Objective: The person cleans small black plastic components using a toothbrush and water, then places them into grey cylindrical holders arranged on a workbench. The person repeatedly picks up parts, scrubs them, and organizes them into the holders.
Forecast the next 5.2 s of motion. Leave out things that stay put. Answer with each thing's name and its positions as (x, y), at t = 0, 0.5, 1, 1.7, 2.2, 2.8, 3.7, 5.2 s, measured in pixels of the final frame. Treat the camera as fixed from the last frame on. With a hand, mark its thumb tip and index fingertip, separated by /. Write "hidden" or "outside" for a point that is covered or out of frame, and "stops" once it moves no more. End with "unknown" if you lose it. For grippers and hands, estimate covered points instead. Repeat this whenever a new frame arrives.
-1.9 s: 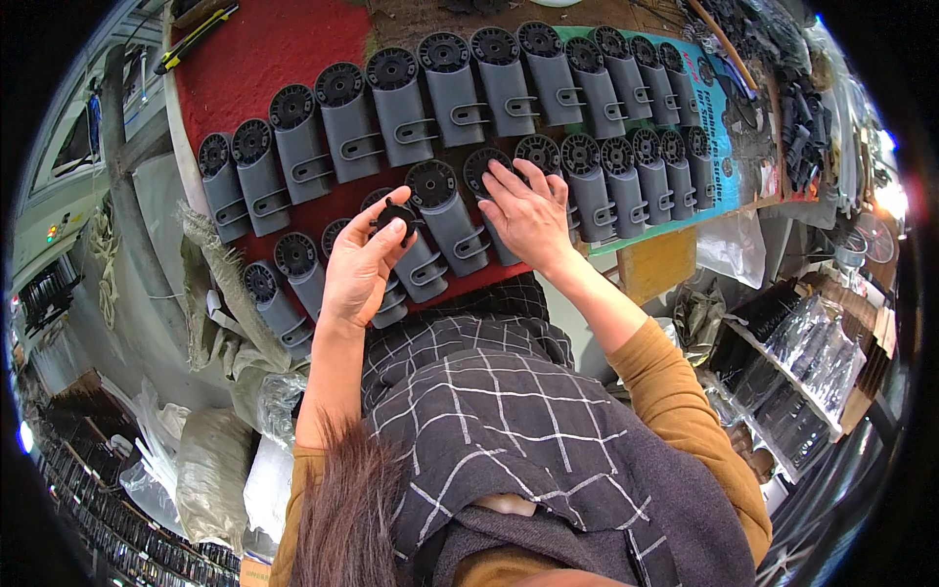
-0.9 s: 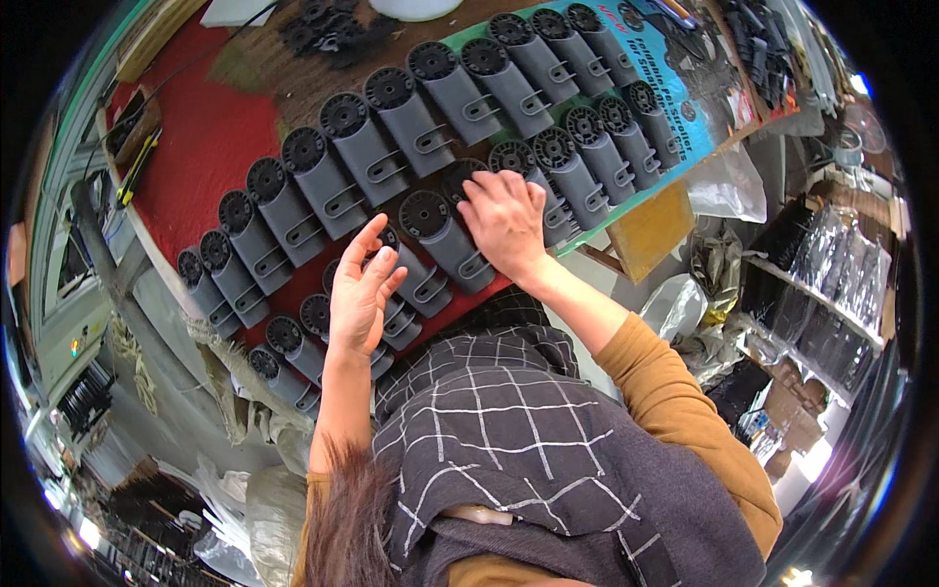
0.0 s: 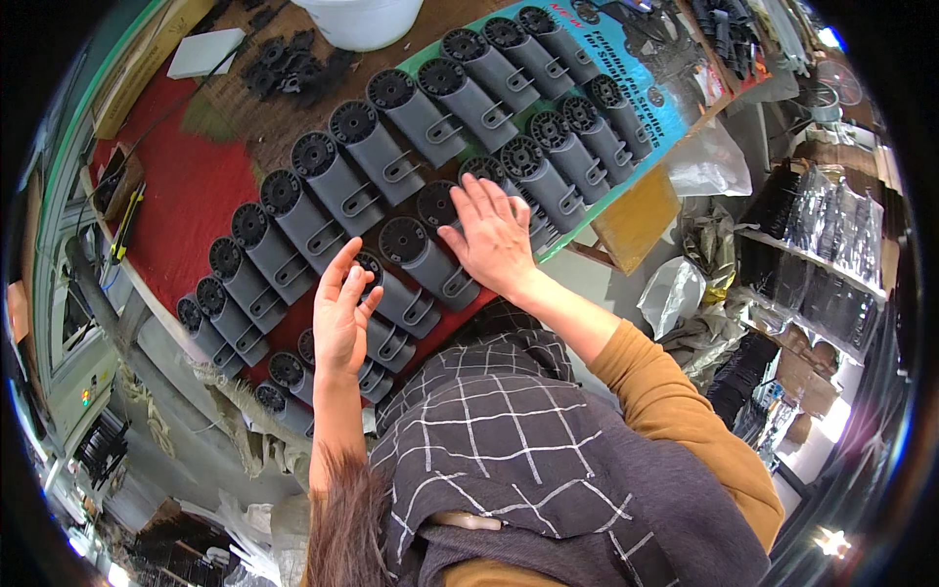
stack of black plastic gear discs: hidden hidden hidden hidden (307, 123) (264, 98) (392, 209) (380, 255)
left hand: (358, 269)/(354, 243) (366, 241)/(365, 218) (340, 169)/(335, 160) (288, 99)/(280, 107) (315, 128)/(290, 124) (281, 87)/(257, 95) (307, 165)/(389, 138) (299, 216)/(365, 190)
right hand: (445, 231)/(459, 190) (485, 207)/(498, 171) (516, 139)/(522, 112) (337, 100)/(316, 78) (328, 104)/(319, 85) (379, 108)/(380, 86) (405, 235)/(362, 176) (406, 277)/(378, 199)

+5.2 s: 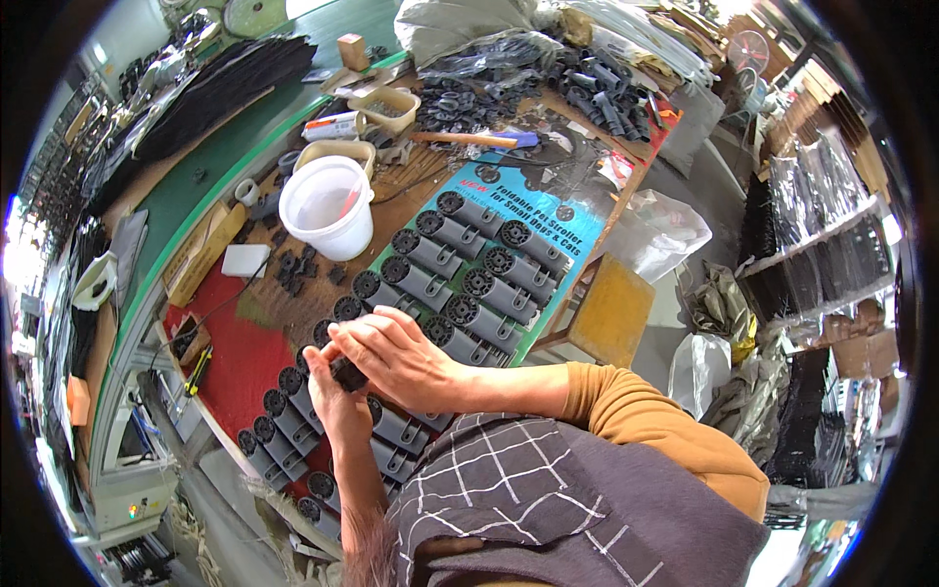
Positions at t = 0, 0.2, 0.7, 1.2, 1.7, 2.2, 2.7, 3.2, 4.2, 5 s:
pink toothbrush: (349, 203) (349, 203) (349, 203) (349, 203) (342, 219) (340, 199) (328, 288) (327, 294) (332, 285) (300, 294)
stack of black plastic gear discs: (348, 371) (349, 371) (357, 359) (357, 347) (320, 358) (310, 331) (304, 319) (305, 327) (307, 324) (321, 321)
left hand: (307, 354)/(342, 343) (308, 343)/(341, 331) (319, 338)/(355, 331) (370, 366)/(349, 344) (312, 362)/(317, 355) (325, 337)/(306, 330) (320, 318)/(293, 312) (318, 326)/(290, 320) (280, 339)/(304, 321) (317, 339)/(316, 323)
right hand: (362, 382)/(332, 338) (367, 377)/(337, 334) (376, 373)/(340, 326) (380, 355)/(349, 330) (344, 216)/(348, 208) (367, 180)/(361, 183) (388, 282)/(359, 267) (386, 304)/(363, 280) (385, 300)/(368, 278) (350, 326)/(334, 301)

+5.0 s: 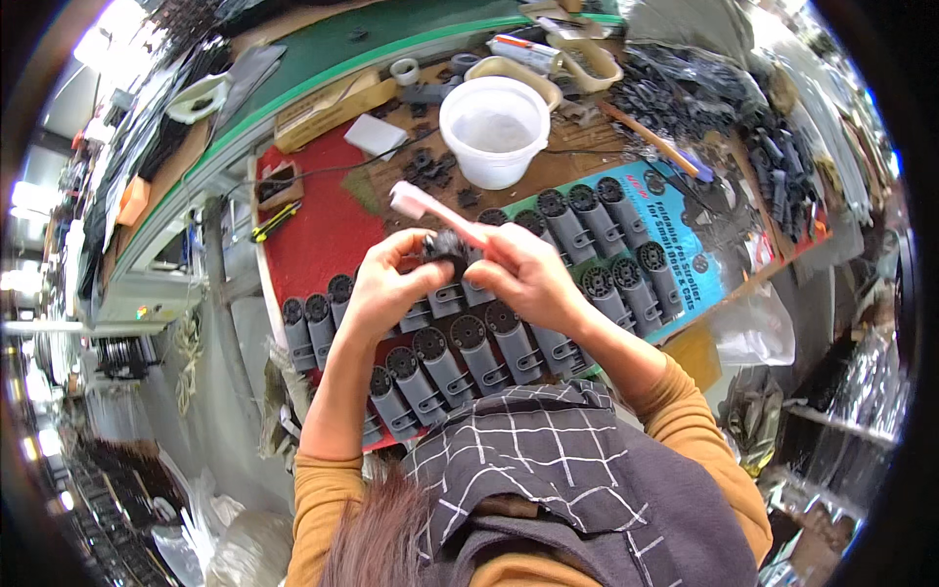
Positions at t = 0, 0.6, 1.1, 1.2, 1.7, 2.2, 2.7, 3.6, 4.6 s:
pink toothbrush: (440, 216) (457, 228) (459, 249) (451, 265) (535, 125) hidden hidden hidden hidden
stack of black plastic gear discs: (446, 251) (412, 241) (420, 234) (413, 229) (414, 264) (484, 305) (435, 327) (441, 317) (470, 320)
left hand: (433, 267)/(438, 249) (383, 234)/(423, 244) (387, 234)/(428, 235) (385, 235)/(427, 233) (396, 269)/(415, 263) (472, 313)/(474, 303) (427, 331)/(430, 323) (438, 322)/(436, 313) (471, 323)/(474, 307)
right hand: (476, 274)/(471, 238) (505, 256)/(499, 225) (502, 275)/(490, 245) (503, 275)/(491, 245) (542, 128)/(543, 115) (514, 296)/(510, 294) (552, 308)/(552, 305) (549, 338)/(542, 313) (586, 312)/(580, 303)

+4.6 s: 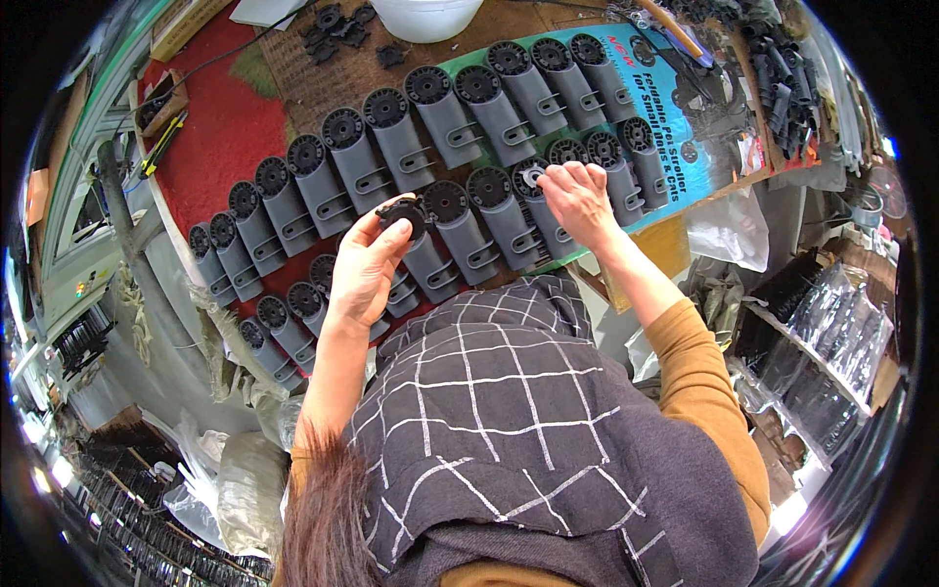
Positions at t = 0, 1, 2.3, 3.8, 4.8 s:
stack of black plastic gear discs: (402, 219) (449, 216) (415, 203) (423, 194) hidden
left hand: (404, 224)/(406, 199) (451, 222)/(454, 194) (419, 208)/(421, 180) (425, 194)/(429, 169) (413, 191)/(406, 165)
right hand: (551, 193)/(544, 183) (479, 216)/(472, 214) (575, 181)/(565, 162) (593, 172)/(602, 154) (650, 146)/(644, 135)

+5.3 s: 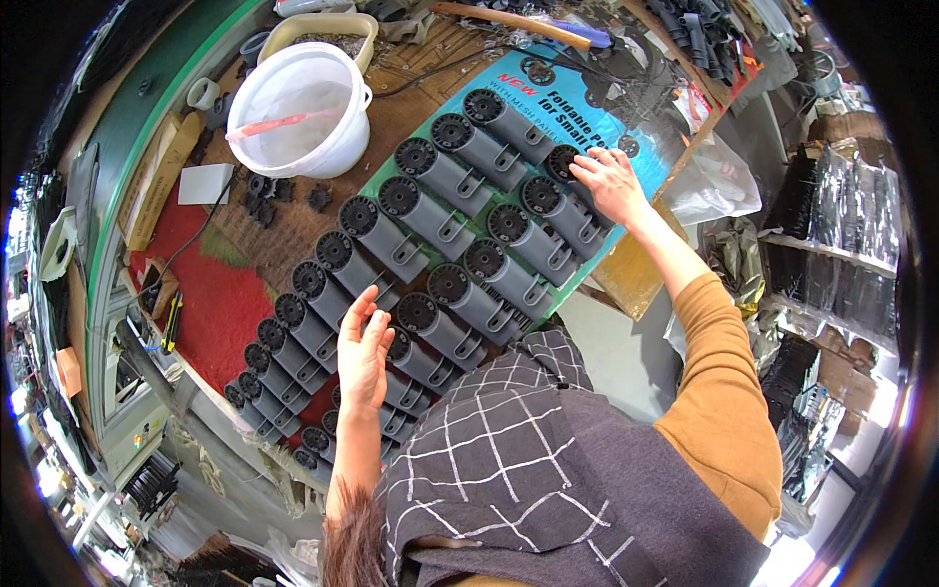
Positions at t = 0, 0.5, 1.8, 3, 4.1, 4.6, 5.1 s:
black power cable: (202, 226) (202, 226) (202, 226) (202, 226) (202, 226) (202, 226) (184, 208)
left hand: (378, 313)/(370, 290) (371, 321)/(364, 300) (366, 320)/(360, 300) (359, 313)/(355, 295) (306, 247)/(296, 238) (249, 176)/(242, 171) (211, 154)/(206, 149)
right hand: (593, 180)/(573, 166) (591, 179)/(565, 158) (589, 168)/(576, 153) (562, 164)/(579, 155) (369, 218)/(363, 194) (291, 211)/(288, 175) (262, 216)/(259, 180)

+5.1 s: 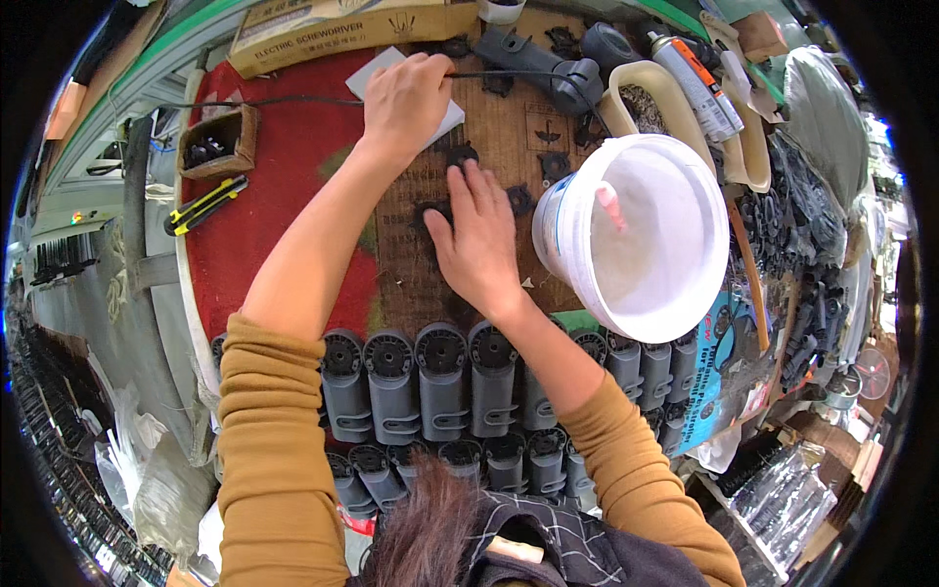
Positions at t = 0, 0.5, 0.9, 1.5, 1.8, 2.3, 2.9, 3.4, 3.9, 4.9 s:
black plastic gear disc: hidden hidden hidden hidden hidden (412, 219) (356, 171) (309, 188) stops
black plastic gear disc: (553, 166) (553, 166) (520, 171) (464, 163) (417, 223) (417, 223) (417, 223) (417, 223) (417, 223) (450, 258)
black plastic gear disc: hidden hidden hidden hidden (479, 224) (479, 224) (484, 226) (486, 281) (454, 282) (459, 303)
black plastic gear disc: hidden hidden hidden hidden hidden hidden (399, 221) (376, 224) (403, 285) (440, 268)
left hand: (449, 75)/(448, 61) (492, 170)/(495, 144) (518, 179)/(513, 158) (450, 181)/(439, 161) (465, 175)/(442, 152) (278, 197)/(265, 191) (357, 173)/(342, 166) (388, 215)/(374, 204) (413, 292)/(395, 268) (443, 276)/(443, 237)
right hand: (435, 212)/(468, 169) (479, 263)/(496, 222) (500, 314)/(504, 280) (478, 239)/(497, 205) (490, 258)/(501, 224) (500, 268)/(504, 243) (479, 233)/(501, 208) (488, 289)/(502, 280) (468, 292)/(468, 274) (464, 317)/(463, 281)

